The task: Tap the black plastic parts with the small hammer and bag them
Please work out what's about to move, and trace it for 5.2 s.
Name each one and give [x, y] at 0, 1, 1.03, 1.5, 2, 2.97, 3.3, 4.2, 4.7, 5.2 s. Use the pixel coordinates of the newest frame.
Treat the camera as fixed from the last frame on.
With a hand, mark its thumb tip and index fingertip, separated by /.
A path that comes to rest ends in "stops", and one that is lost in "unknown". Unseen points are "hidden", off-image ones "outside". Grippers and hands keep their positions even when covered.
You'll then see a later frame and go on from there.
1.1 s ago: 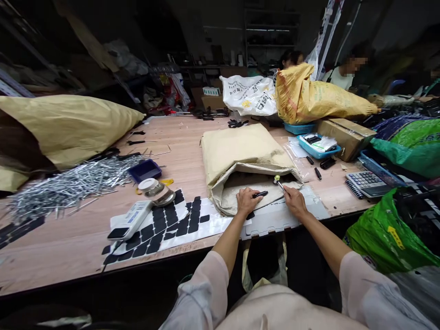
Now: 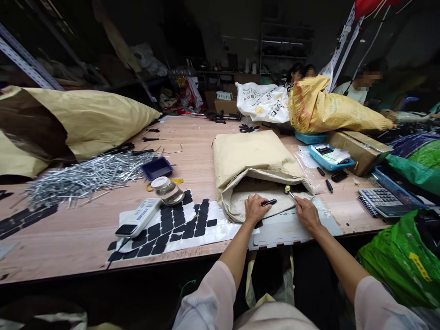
small hammer: [291, 194] [292, 194] [292, 195] [293, 194] [293, 194] [283, 197] [278, 199] [297, 193] stops
black plastic part: [269, 203] [277, 247] [277, 247] hidden hidden hidden hidden hidden hidden hidden
black plastic part: hidden hidden hidden hidden hidden [269, 199] [268, 200] [280, 246] hidden hidden
left hand: [270, 205]/[270, 202] [281, 246]/[284, 245] [278, 238]/[281, 236] [254, 192]/[251, 187] [279, 188]/[278, 186] [270, 202]/[269, 198] [270, 202]/[270, 199] [281, 247]/[281, 242] [284, 199]/[283, 198] [280, 189]/[278, 189]
right hand: [298, 202]/[293, 196] [298, 202]/[294, 196] [298, 202]/[294, 196] [298, 203]/[295, 196] [298, 202]/[295, 196] [288, 206]/[284, 198] [284, 209]/[279, 201] [303, 201]/[300, 195] stops

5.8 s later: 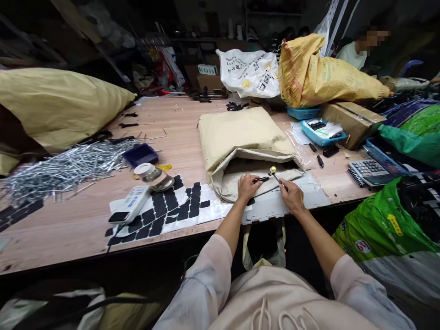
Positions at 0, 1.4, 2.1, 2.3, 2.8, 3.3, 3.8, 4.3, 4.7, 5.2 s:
small hammer: [277, 178] [285, 172] [283, 173] [284, 173] [284, 173] [283, 175] [272, 182] [278, 175] [286, 173] [284, 173]
left hand: [260, 182]/[260, 179] [263, 189]/[263, 186] [260, 188]/[260, 184] [249, 162]/[248, 163] [244, 167]/[243, 169] [262, 185]/[262, 181] [262, 184]/[262, 181] [262, 185]/[262, 182] [263, 192]/[264, 187] [273, 209]/[272, 201]
right hand: [282, 185]/[279, 179] [289, 178]/[287, 173] [288, 179]/[286, 174] [288, 179]/[286, 174] [289, 179]/[286, 174] [287, 180]/[284, 175] [278, 188]/[274, 182] [283, 182]/[280, 175] [291, 179]/[288, 173] [290, 179]/[287, 173]

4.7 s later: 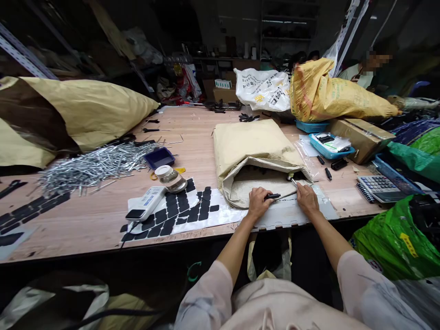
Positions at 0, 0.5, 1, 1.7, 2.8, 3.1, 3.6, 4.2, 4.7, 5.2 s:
small hammer: [294, 182] [292, 182] [293, 182] [286, 184] [291, 183] [291, 184] [291, 184] [289, 184] [288, 185] [278, 189]
black plastic part: hidden hidden hidden [271, 189] [272, 187] [278, 236] hidden hidden hidden hidden
left hand: [271, 199]/[273, 195] [281, 218]/[280, 209] [262, 176]/[263, 175] [269, 191]/[269, 188] [271, 192]/[270, 190] [277, 233]/[276, 228] [269, 175]/[268, 177] [267, 183]/[264, 184] [268, 192]/[268, 188] [268, 191]/[269, 188]
right hand: [299, 189]/[296, 183] [298, 189]/[296, 183] [297, 190]/[295, 183] [292, 191]/[288, 184] [296, 191]/[294, 186] [296, 191]/[294, 186] [295, 191]/[293, 186] [295, 191]/[292, 186] [292, 191]/[288, 186] [283, 197]/[279, 191]

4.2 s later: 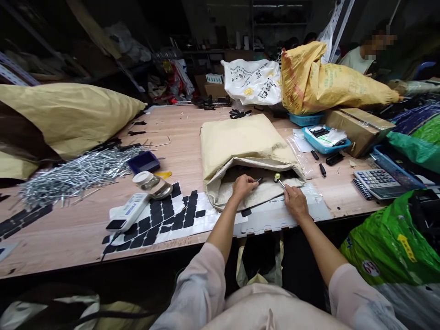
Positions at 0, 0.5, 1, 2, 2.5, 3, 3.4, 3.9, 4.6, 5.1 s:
small hammer: [281, 183] [279, 185] [268, 190] [284, 183] [283, 182] [283, 182] [283, 184] [271, 189] [284, 181] [284, 181]
black plastic part: [258, 182] [260, 188] [257, 189] [261, 247] hidden hidden hidden hidden hidden hidden
black plastic part: hidden hidden hidden hidden hidden hidden [259, 188] [260, 189] [261, 192] [267, 235]
left hand: [258, 183]/[255, 184] [259, 192]/[259, 188] [259, 192]/[260, 188] [268, 249]/[270, 241] unknown
right hand: [287, 190]/[285, 186] [283, 191]/[280, 186] [273, 198]/[270, 192] [289, 190]/[287, 184] [288, 190]/[286, 185] [288, 190]/[286, 185] [288, 191]/[285, 186] [275, 196]/[272, 190] [290, 187]/[287, 183] [289, 188]/[285, 183]

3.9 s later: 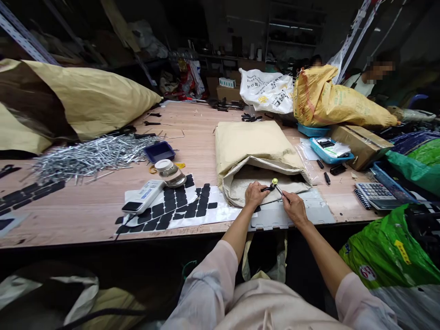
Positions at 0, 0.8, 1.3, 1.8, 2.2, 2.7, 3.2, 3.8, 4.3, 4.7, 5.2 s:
small hammer: [279, 190] [291, 184] [290, 184] [290, 184] [290, 184] [292, 185] [277, 191] [288, 181] [287, 184] stops
black plastic part: [267, 189] [269, 192] [274, 231] hidden hidden hidden hidden hidden hidden hidden hidden
black plastic part: hidden hidden hidden hidden [275, 179] [269, 189] [265, 190] [268, 189] [277, 211] hidden hidden
left hand: [268, 191]/[268, 187] [270, 194]/[269, 191] [277, 232]/[276, 224] [276, 172]/[272, 173] [272, 181]/[268, 181] [267, 192]/[267, 188] [268, 192]/[268, 189] [267, 193]/[267, 190] [275, 215]/[274, 210] [274, 223]/[274, 217] [251, 173]/[249, 172]
right hand: [283, 196]/[280, 191] [295, 190]/[293, 186] [295, 191]/[291, 186] [294, 191]/[291, 186] [294, 191]/[292, 186] [295, 193]/[293, 187] [282, 197]/[280, 191] [291, 188]/[289, 183] stops

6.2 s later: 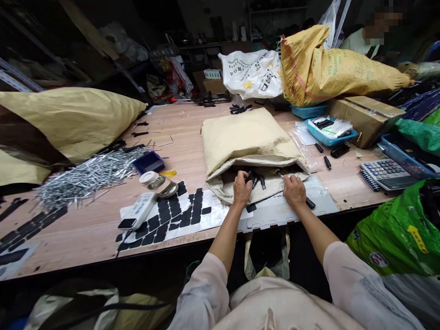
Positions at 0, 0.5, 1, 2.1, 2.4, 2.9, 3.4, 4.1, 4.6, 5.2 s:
small hammer: [283, 178] [283, 177] [281, 184] [287, 179] [287, 179] [286, 178] [285, 177] [274, 190] [276, 187] [288, 175]
black plastic part: [263, 182] [262, 186] [265, 187] [267, 189] [269, 198] hidden hidden hidden hidden hidden
black plastic part: hidden hidden [262, 182] [262, 182] [262, 182] [262, 182] [265, 188] [263, 189] [265, 189] [271, 210]
left hand: [251, 181]/[252, 175] [261, 191]/[265, 183] [265, 189]/[266, 185] [267, 192]/[267, 188] [270, 202]/[269, 198] [270, 213]/[271, 203] [266, 190]/[265, 187] [267, 191]/[265, 189] [267, 192]/[265, 189] [273, 212]/[270, 208]
right hand: [287, 181]/[285, 176] [287, 181]/[284, 177] [288, 191]/[284, 184] [291, 184]/[289, 178] [291, 184]/[289, 179] [290, 185]/[288, 179] [290, 185]/[287, 179] [281, 197]/[277, 189] [281, 193]/[278, 187] [292, 180]/[290, 176]

